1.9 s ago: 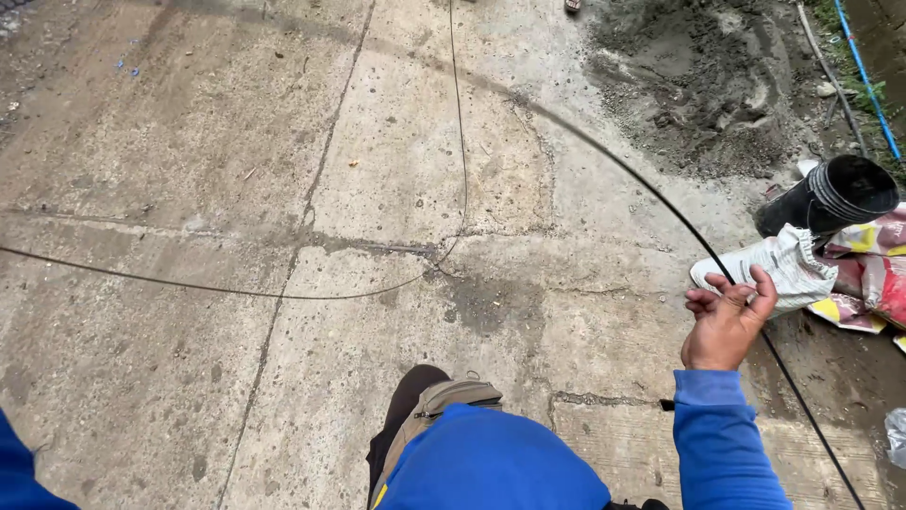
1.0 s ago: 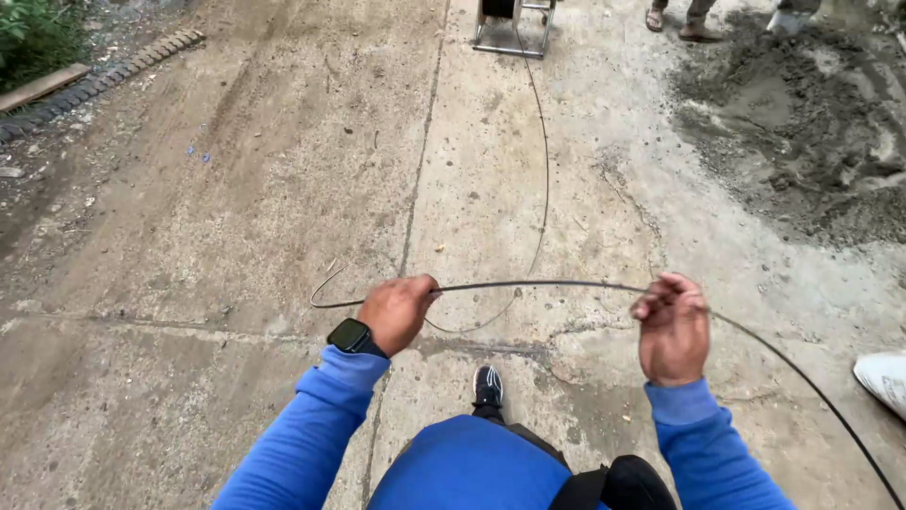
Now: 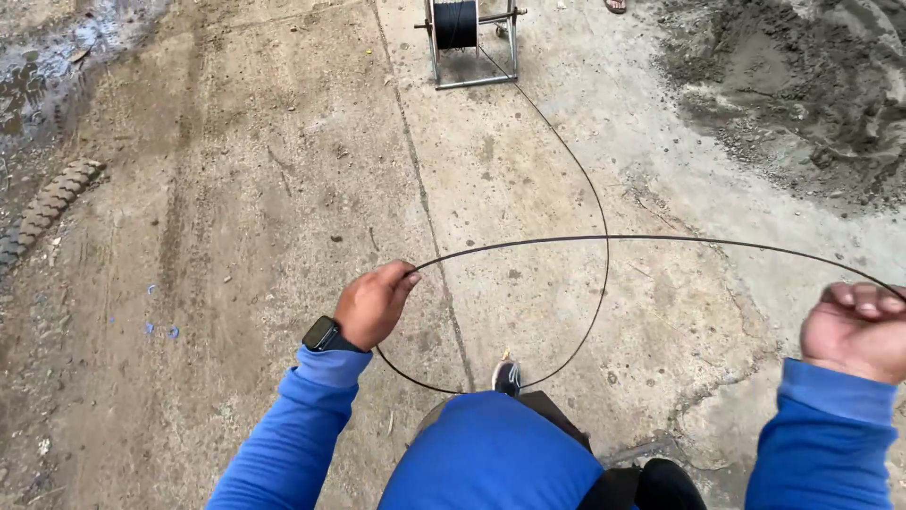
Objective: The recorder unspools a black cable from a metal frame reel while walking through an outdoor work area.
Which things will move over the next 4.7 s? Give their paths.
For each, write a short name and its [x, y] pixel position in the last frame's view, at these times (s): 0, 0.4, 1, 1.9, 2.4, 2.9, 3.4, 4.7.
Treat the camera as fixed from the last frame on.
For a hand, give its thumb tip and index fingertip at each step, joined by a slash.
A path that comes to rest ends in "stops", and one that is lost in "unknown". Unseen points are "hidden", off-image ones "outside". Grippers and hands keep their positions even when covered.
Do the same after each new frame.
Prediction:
black cable: [595, 237] [475, 178] [420, 49] [530, 48] [492, 7] outside outside outside
left hand: [425, 280]/[418, 279] [449, 185]/[446, 182] [385, 56]/[385, 59] outside/[447, 8] outside/[463, 11] outside outside outside
right hand: outside/[879, 294] [522, 168]/[501, 177] [463, 39]/[465, 33] [673, 100]/[657, 102] [592, 85]/[573, 85] outside outside outside

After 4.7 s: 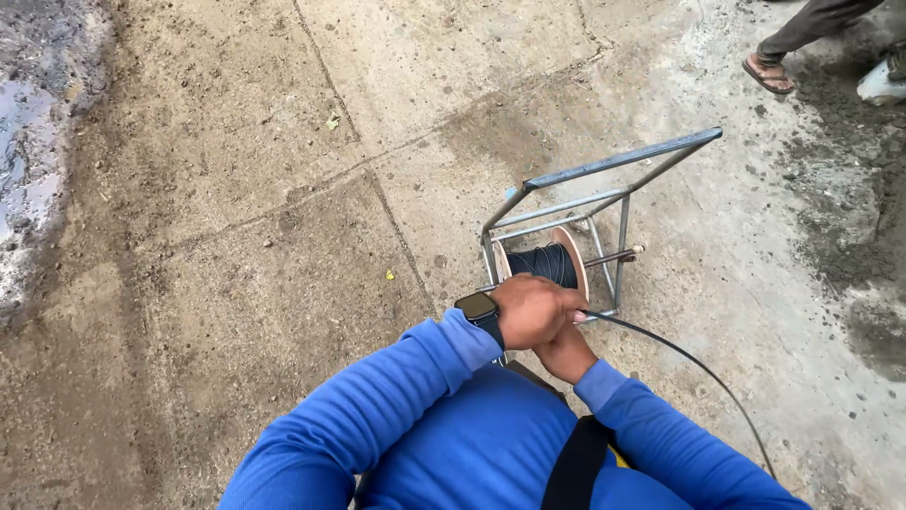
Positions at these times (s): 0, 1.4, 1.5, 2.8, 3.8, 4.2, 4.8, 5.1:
black cable: [658, 339] [686, 168] [702, 172] [738, 249] [743, 217] [724, 205] [734, 213] [721, 208]
metal frame reel with cable spool: [559, 255] [559, 245] [563, 245] [540, 241] [542, 253] [541, 248] stops
left hand: [578, 322]/[583, 308] [520, 108]/[528, 116] [534, 112]/[541, 121] [634, 187]/[622, 196] [623, 191]/[626, 192] [621, 191]/[618, 196] [615, 190]/[610, 200] [616, 185]/[608, 194]
right hand: [535, 330]/[540, 309] [571, 189]/[582, 191] [570, 191]/[581, 194] [599, 182]/[588, 195] [610, 194]/[608, 208] [612, 188]/[600, 198] [605, 192]/[595, 203] [605, 190]/[592, 202]

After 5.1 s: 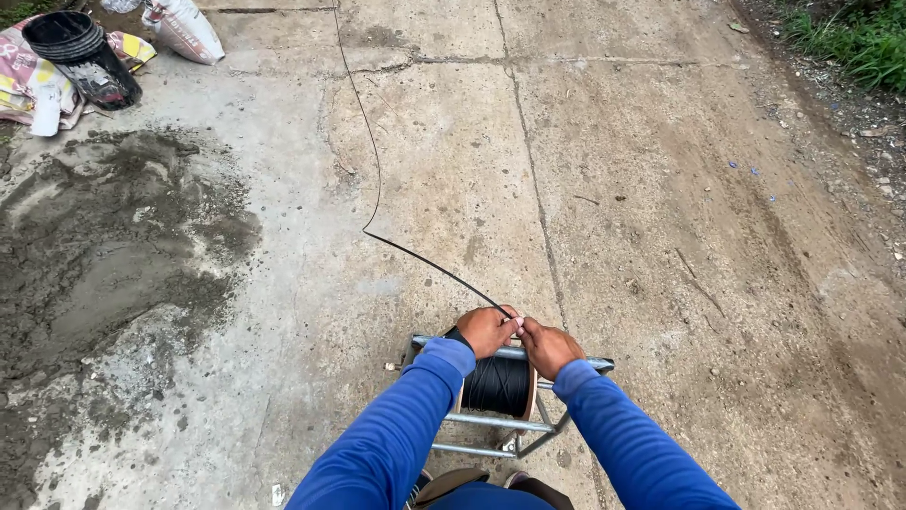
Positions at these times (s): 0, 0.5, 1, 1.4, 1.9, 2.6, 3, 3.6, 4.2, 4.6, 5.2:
black cable: [439, 268] [419, 312] [438, 397] [448, 493] outside outside outside outside outside outside outside
metal frame reel with cable spool: [495, 390] [507, 422] [525, 485] outside outside outside outside outside outside outside outside
left hand: [519, 321]/[517, 325] [511, 360]/[507, 366] [533, 489]/[525, 496] outside outside outside outside outside outside outside outside
right hand: [519, 331]/[525, 332] [511, 369]/[519, 368] [533, 496]/[539, 487] outside outside outside outside outside outside outside unknown

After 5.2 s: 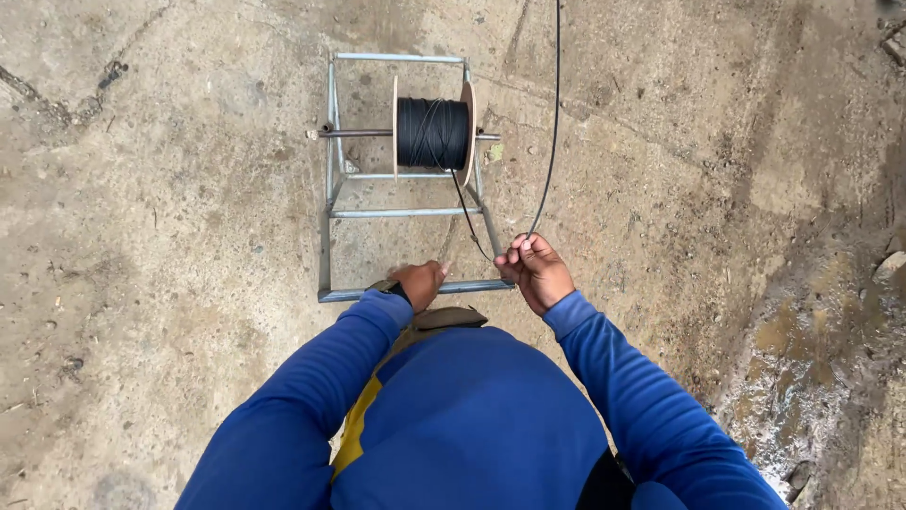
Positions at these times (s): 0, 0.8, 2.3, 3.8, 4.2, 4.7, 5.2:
black cable: [548, 184] [471, 267] [474, 326] [437, 308] [434, 305] [469, 320] [542, 238]
metal frame reel with cable spool: [411, 163] [415, 189] [392, 211] [392, 211] [392, 211] [392, 211] [412, 211]
left hand: [446, 278]/[438, 281] [434, 329]/[440, 314] [455, 314]/[464, 322] [457, 327]/[459, 334] [456, 325]/[458, 333] [454, 321]/[455, 331] [460, 352]/[446, 332]
right hand: [527, 244]/[519, 248] [458, 328]/[452, 330] [500, 306]/[490, 305] [446, 302]/[463, 266] [458, 293]/[470, 273] [506, 286]/[514, 282] [525, 282]/[521, 285]

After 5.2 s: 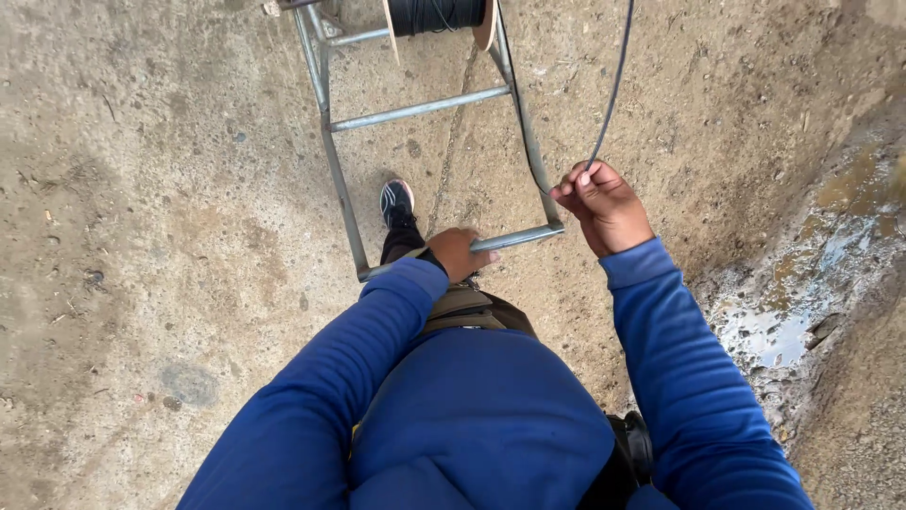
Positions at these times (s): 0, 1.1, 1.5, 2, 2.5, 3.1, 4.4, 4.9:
black cable: [609, 113] [421, 255] [409, 247] outside outside outside outside outside
metal frame reel with cable spool: [425, 85] [349, 168] [314, 243] [318, 305] [268, 465] outside outside outside
left hand: [495, 257]/[476, 233] [373, 309]/[360, 283] [326, 355]/[315, 329] [344, 387]/[330, 367] outside/[290, 491] outside outside outside
right hand: [582, 177]/[576, 181] [420, 382]/[418, 353] [421, 404]/[428, 401] outside outside outside outside outside

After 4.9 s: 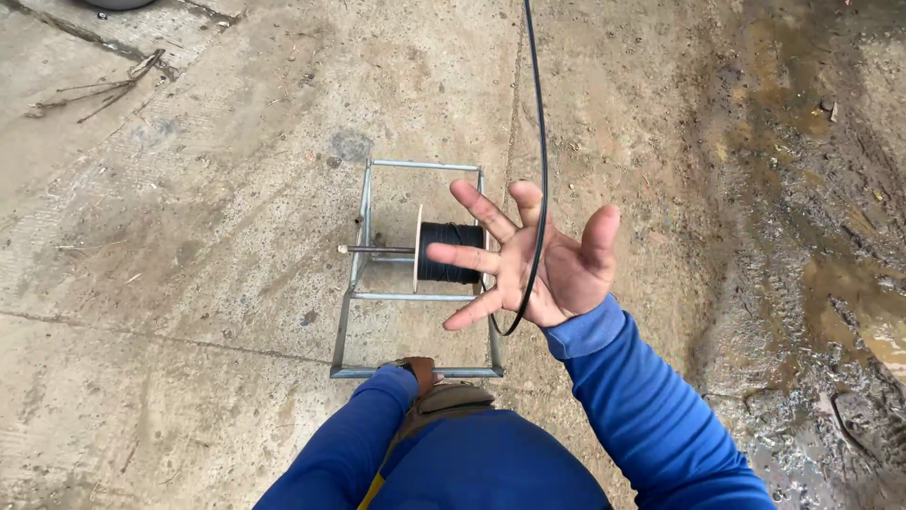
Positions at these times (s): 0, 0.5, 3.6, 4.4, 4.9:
black cable: [544, 205] [407, 403] outside outside outside
metal frame reel with cable spool: [422, 266] [384, 335] hidden hidden outside
left hand: [443, 379]/[428, 375] [382, 487]/[371, 476] unknown
right hand: [612, 215]/[508, 189] [476, 459]/[386, 388] outside outside outside

